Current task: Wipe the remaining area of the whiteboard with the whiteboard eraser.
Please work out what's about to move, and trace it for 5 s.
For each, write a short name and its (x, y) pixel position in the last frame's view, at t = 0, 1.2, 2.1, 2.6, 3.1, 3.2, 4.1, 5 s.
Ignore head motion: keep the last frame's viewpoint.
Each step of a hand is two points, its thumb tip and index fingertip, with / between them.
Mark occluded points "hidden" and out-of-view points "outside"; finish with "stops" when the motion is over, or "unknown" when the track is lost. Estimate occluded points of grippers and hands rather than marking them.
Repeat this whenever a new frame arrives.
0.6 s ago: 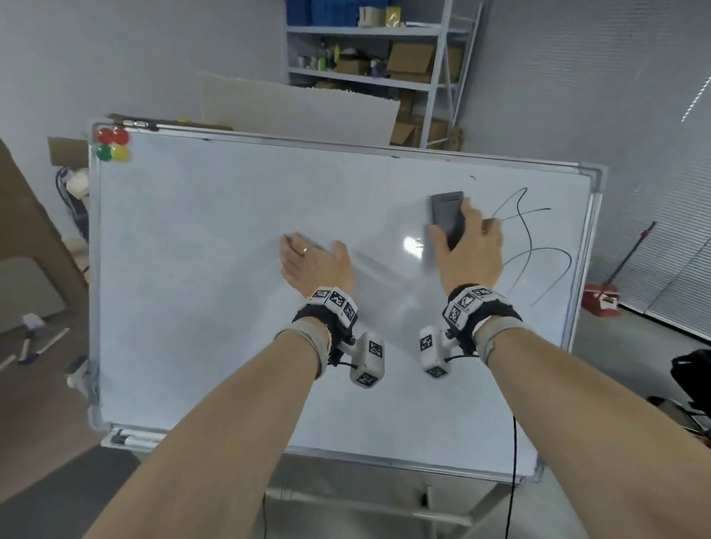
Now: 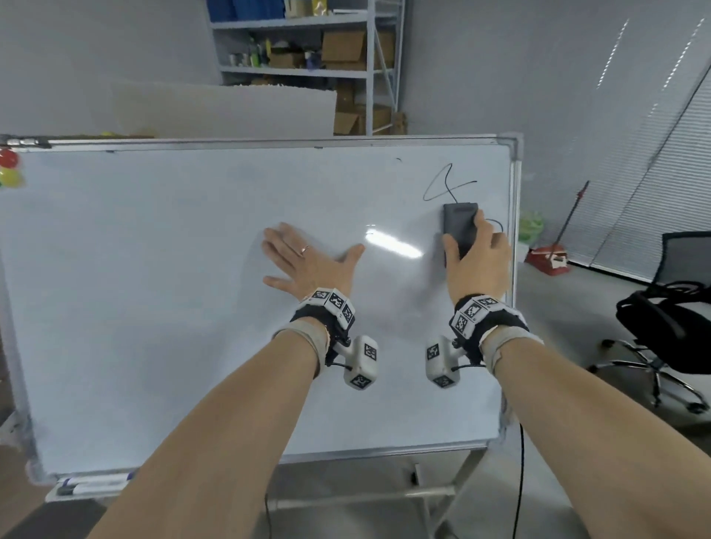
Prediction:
dark gray whiteboard eraser: (460, 227) (456, 254) (450, 212) (481, 231) (461, 195) (411, 192) (443, 160) (334, 159)
left hand: (362, 244)/(280, 229) (326, 256)/(281, 237) (363, 223)/(301, 209) (358, 229)/(302, 211) (334, 228)/(286, 206) (319, 229)/(278, 211) (305, 221)/(268, 207) (267, 217)/(222, 208)
right hand: (447, 235)/(480, 216) (443, 268)/(471, 249) (439, 224)/(465, 204) (471, 241)/(500, 226) (446, 207)/(477, 190) (401, 206)/(425, 184) (429, 169)/(456, 155) (329, 175)/(342, 149)

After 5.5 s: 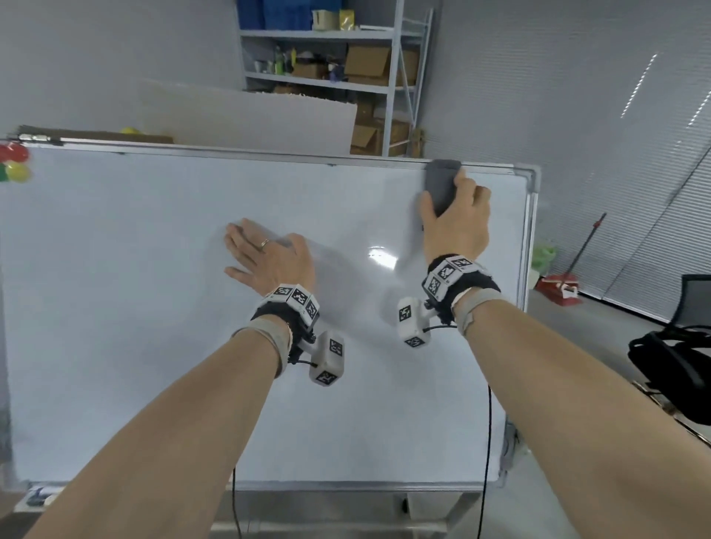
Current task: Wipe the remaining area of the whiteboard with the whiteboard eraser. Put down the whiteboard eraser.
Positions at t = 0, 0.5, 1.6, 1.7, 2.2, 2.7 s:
dark gray whiteboard eraser: (441, 184) (521, 213) (134, 349) (122, 363) (97, 443) (129, 474)
left hand: (285, 242)/(241, 226) (304, 238)/(260, 225) (57, 385)/(39, 391) (46, 400)/(26, 405) (47, 477)/(27, 478) (39, 493)/(56, 484)
right hand: (427, 194)/(456, 179) (504, 220)/(540, 215) (140, 375)/(139, 335) (129, 389)/(125, 349) (104, 467)/(96, 428) (121, 494)/(133, 456)

